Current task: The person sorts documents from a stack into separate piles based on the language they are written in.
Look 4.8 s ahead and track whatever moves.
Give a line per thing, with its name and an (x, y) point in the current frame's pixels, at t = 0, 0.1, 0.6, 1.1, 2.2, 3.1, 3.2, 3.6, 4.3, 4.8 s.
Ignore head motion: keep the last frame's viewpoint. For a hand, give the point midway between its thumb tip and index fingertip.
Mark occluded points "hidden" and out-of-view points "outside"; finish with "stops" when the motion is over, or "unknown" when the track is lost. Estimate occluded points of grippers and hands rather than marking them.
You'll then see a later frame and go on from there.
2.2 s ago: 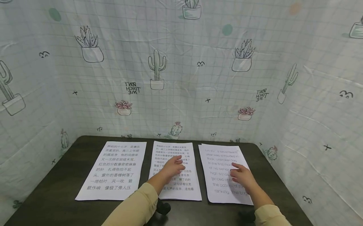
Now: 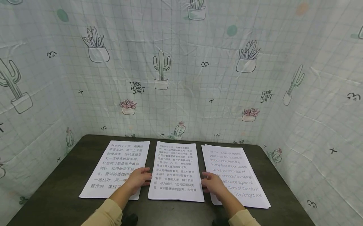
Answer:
sheet with small Chinese print: (176, 169) (176, 169) (177, 170) (177, 168) (177, 158) (161, 152) (160, 152) (152, 153) (139, 155) (129, 156)
left hand: (157, 172) (157, 173) (159, 177) (159, 175) (158, 166) (143, 162) (141, 162) (134, 163) (120, 165) (110, 167)
right hand: (208, 177) (208, 178) (207, 180) (206, 180) (207, 171) (192, 166) (191, 166) (184, 166) (170, 168) (161, 167)

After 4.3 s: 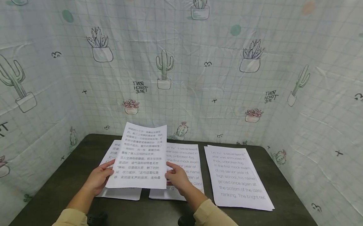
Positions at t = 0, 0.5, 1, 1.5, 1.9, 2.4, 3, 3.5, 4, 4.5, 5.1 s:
sheet with small Chinese print: (141, 155) (132, 155) (128, 159) (126, 162) (125, 164) (125, 167) stops
left hand: (122, 165) (113, 166) (108, 168) (106, 171) (105, 172) (104, 173) (102, 173) (106, 170) (121, 166) (135, 165) (145, 164)
right hand: (172, 168) (163, 168) (158, 170) (156, 173) (155, 175) (153, 177) (152, 180) (154, 177) (158, 173) (167, 170) (181, 166)

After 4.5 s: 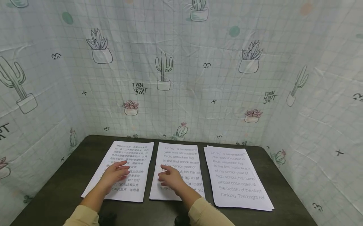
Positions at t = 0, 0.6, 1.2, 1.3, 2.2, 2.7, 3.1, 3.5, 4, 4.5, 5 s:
left hand: (135, 166) (145, 165) (154, 165) (154, 165) (157, 170) (159, 174) (158, 177) (162, 178) stops
right hand: (166, 170) (180, 167) (198, 166) (200, 166) (210, 173) (210, 177) (211, 180) stops

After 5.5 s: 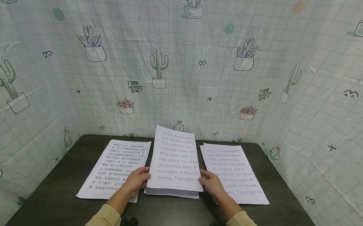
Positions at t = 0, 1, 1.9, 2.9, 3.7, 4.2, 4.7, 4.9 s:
sheet with English print: (175, 158) (187, 156) (204, 157) (221, 160) (228, 164) (229, 166) (229, 168) (229, 169)
left hand: (158, 171) (170, 168) (187, 170) (205, 173) (214, 177) (215, 179) stops
right hand: (206, 174) (219, 172) (237, 174) (255, 177) (264, 181) (265, 183) stops

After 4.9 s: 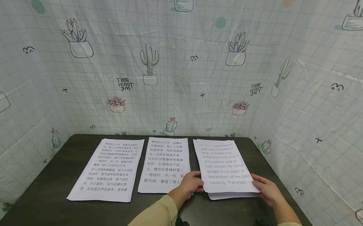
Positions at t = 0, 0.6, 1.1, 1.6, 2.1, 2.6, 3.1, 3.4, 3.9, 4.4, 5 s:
sheet with large Chinese print: (167, 164) (167, 164) (167, 164) (167, 164) (167, 164) (167, 164) (167, 164) (167, 164) (167, 164) (167, 164) (164, 172)
left hand: (209, 177) (207, 176) (197, 170) (186, 165) (168, 160) (152, 156) (146, 156) (146, 160) (147, 164) (147, 169) (150, 174)
right hand: (257, 178) (259, 177) (256, 173) (246, 168) (232, 165) (223, 160) (210, 158) (205, 161) (201, 167) (199, 172) (197, 175)

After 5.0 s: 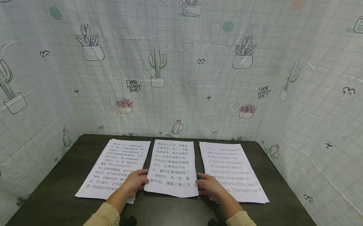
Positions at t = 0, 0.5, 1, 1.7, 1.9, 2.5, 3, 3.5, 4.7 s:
sheet with large Chinese print: (173, 167) (173, 164) (174, 156) (162, 154) (158, 153) (144, 154) (133, 155) (125, 158) (119, 167)
left hand: (155, 175) (157, 174) (156, 169) (143, 168) (139, 168) (126, 170) (114, 172) (105, 173) (97, 174)
right hand: (203, 177) (202, 177) (203, 173) (191, 169) (187, 169) (174, 168) (162, 170) (152, 175) (144, 179)

